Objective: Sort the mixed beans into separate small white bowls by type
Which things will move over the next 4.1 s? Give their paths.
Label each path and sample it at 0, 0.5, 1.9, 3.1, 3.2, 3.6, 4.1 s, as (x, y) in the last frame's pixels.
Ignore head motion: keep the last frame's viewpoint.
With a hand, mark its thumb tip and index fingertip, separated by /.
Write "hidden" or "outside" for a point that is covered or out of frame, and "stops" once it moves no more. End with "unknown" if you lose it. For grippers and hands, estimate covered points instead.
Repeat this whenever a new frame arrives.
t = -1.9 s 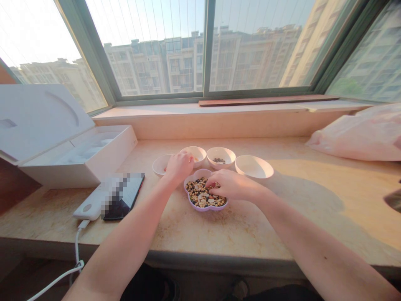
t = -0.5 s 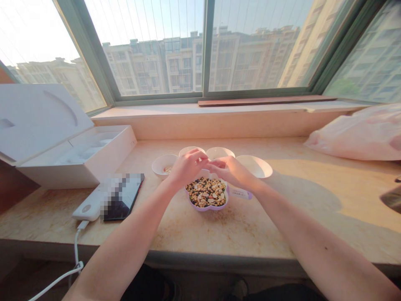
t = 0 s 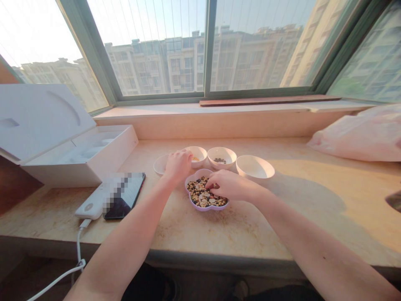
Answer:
small yellow bean: hidden (207, 188) (208, 164) hidden hidden hidden hidden
left hand: (190, 157)/(191, 162) (190, 158)/(191, 163) (209, 160)/(209, 164) (193, 157)/(193, 161) (193, 156)/(193, 160) (202, 158)/(208, 158) (211, 162)/(213, 164)
right hand: (213, 191)/(208, 196) (215, 189)/(206, 193) (210, 160)/(208, 158) (209, 186)/(206, 193) (208, 184)/(205, 190) (210, 162)/(208, 157) (210, 158)/(206, 155)

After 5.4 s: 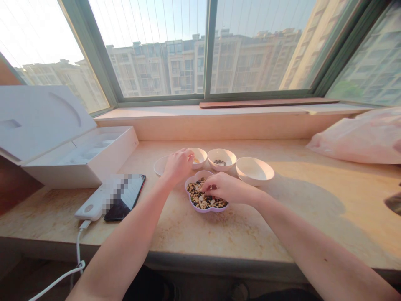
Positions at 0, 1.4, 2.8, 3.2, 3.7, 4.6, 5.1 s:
pale bean: hidden hidden (202, 188) (205, 172) (209, 165) (177, 164) hidden
left hand: (192, 156)/(193, 159) (173, 170)/(175, 171) (175, 166)/(175, 169) (188, 157)/(189, 164) (210, 165)/(213, 166) (176, 161)/(176, 168) (191, 158)/(192, 163)
right hand: (207, 191)/(202, 196) (204, 192)/(197, 193) (207, 190)/(202, 194) (206, 170)/(205, 165) (209, 162)/(208, 158) (210, 166)/(209, 160) (208, 177)/(205, 174)

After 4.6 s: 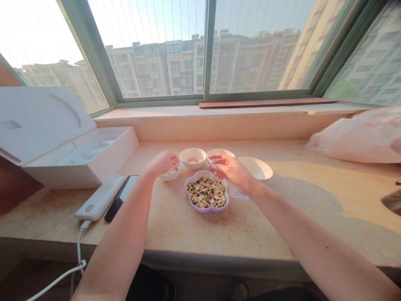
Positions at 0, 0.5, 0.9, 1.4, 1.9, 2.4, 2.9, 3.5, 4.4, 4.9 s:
small yellow bean: hidden hidden hidden (200, 189) (196, 176) (206, 163) (193, 159) hidden hidden hidden
small yellow bean: hidden hidden hidden hidden hidden hidden hidden hidden (205, 173) (205, 155)
left hand: (175, 161)/(176, 168) (190, 158)/(192, 163) (194, 159)/(198, 161) (198, 162)/(201, 164) (201, 160)/(205, 164) (210, 162)/(212, 164) (192, 159)/(192, 163) (195, 158)/(195, 163) (201, 150)/(204, 152) (209, 157)/(211, 156)
right hand: (209, 166)/(208, 160) (208, 176)/(204, 174) (205, 191)/(199, 194) (205, 191)/(200, 194) (204, 173)/(205, 178) (210, 157)/(205, 170) (206, 190)/(198, 193) (203, 192)/(198, 194) (206, 172)/(206, 179) (207, 155)/(209, 165)

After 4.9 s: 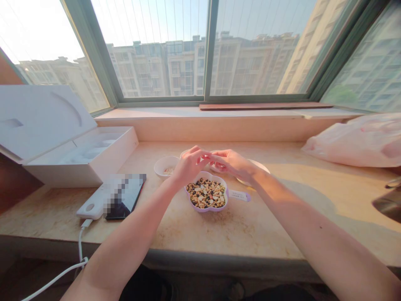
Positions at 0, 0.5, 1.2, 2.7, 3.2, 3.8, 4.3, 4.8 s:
small yellow bean: hidden hidden hidden (206, 162) (192, 162) hidden hidden hidden
left hand: (209, 159)/(211, 158) (198, 157)/(199, 161) (192, 160)/(192, 167) (204, 159)/(205, 162) (192, 164)/(192, 167) (192, 159)/(191, 165) (207, 161)/(212, 160) (212, 163)/(212, 164)
right hand: (207, 157)/(209, 166) (209, 173)/(208, 177) (201, 192)/(195, 196) (210, 163)/(205, 169) (210, 189)/(202, 193) (206, 189)/(203, 194) (212, 158)/(209, 166) (210, 159)/(209, 168)

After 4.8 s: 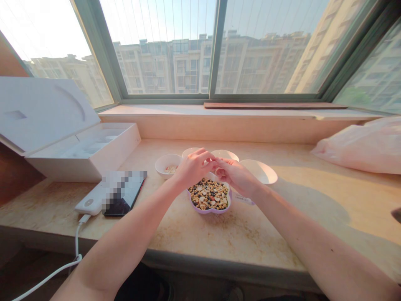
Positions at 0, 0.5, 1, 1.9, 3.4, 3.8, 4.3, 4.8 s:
small yellow bean: (211, 161) (196, 157) hidden hidden hidden hidden hidden hidden
left hand: (215, 162)/(215, 163) (195, 158)/(196, 162) (192, 160)/(192, 166) (194, 158)/(193, 164) (207, 183)/(210, 189) (178, 159)/(181, 160) (174, 172)/(173, 171) (173, 171)/(173, 172)
right hand: (214, 158)/(211, 167) (210, 184)/(201, 182) (203, 205)/(198, 198) (202, 199)/(204, 206) (226, 161)/(226, 160) (215, 181)/(207, 184) (211, 190)/(205, 193) (209, 189)/(207, 194)

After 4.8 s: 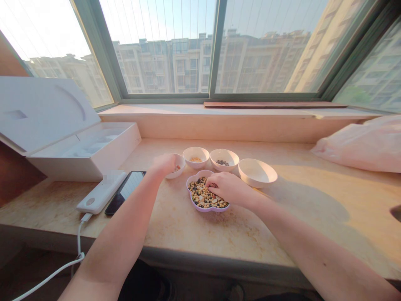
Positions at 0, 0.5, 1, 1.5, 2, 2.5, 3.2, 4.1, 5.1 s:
small black bean: hidden hidden (205, 178) (225, 154) hidden hidden hidden hidden hidden
small dark bean: hidden hidden hidden hidden hidden hidden (215, 177) (214, 165) (224, 159)
left hand: (174, 170)/(173, 171) (174, 170)/(174, 171) (175, 169)/(174, 168) (206, 181)/(211, 188) (208, 184)/(212, 191) (209, 186)/(209, 190) (206, 178)/(213, 183) (212, 163)/(218, 163) (208, 182)/(211, 189)
right hand: (210, 188)/(207, 192) (210, 185)/(205, 189) (208, 178)/(206, 184) (227, 158)/(222, 155) (229, 157)/(223, 155) (227, 158)/(223, 158) (229, 160)/(222, 155) (211, 163)/(210, 173) (225, 160)/(223, 157)

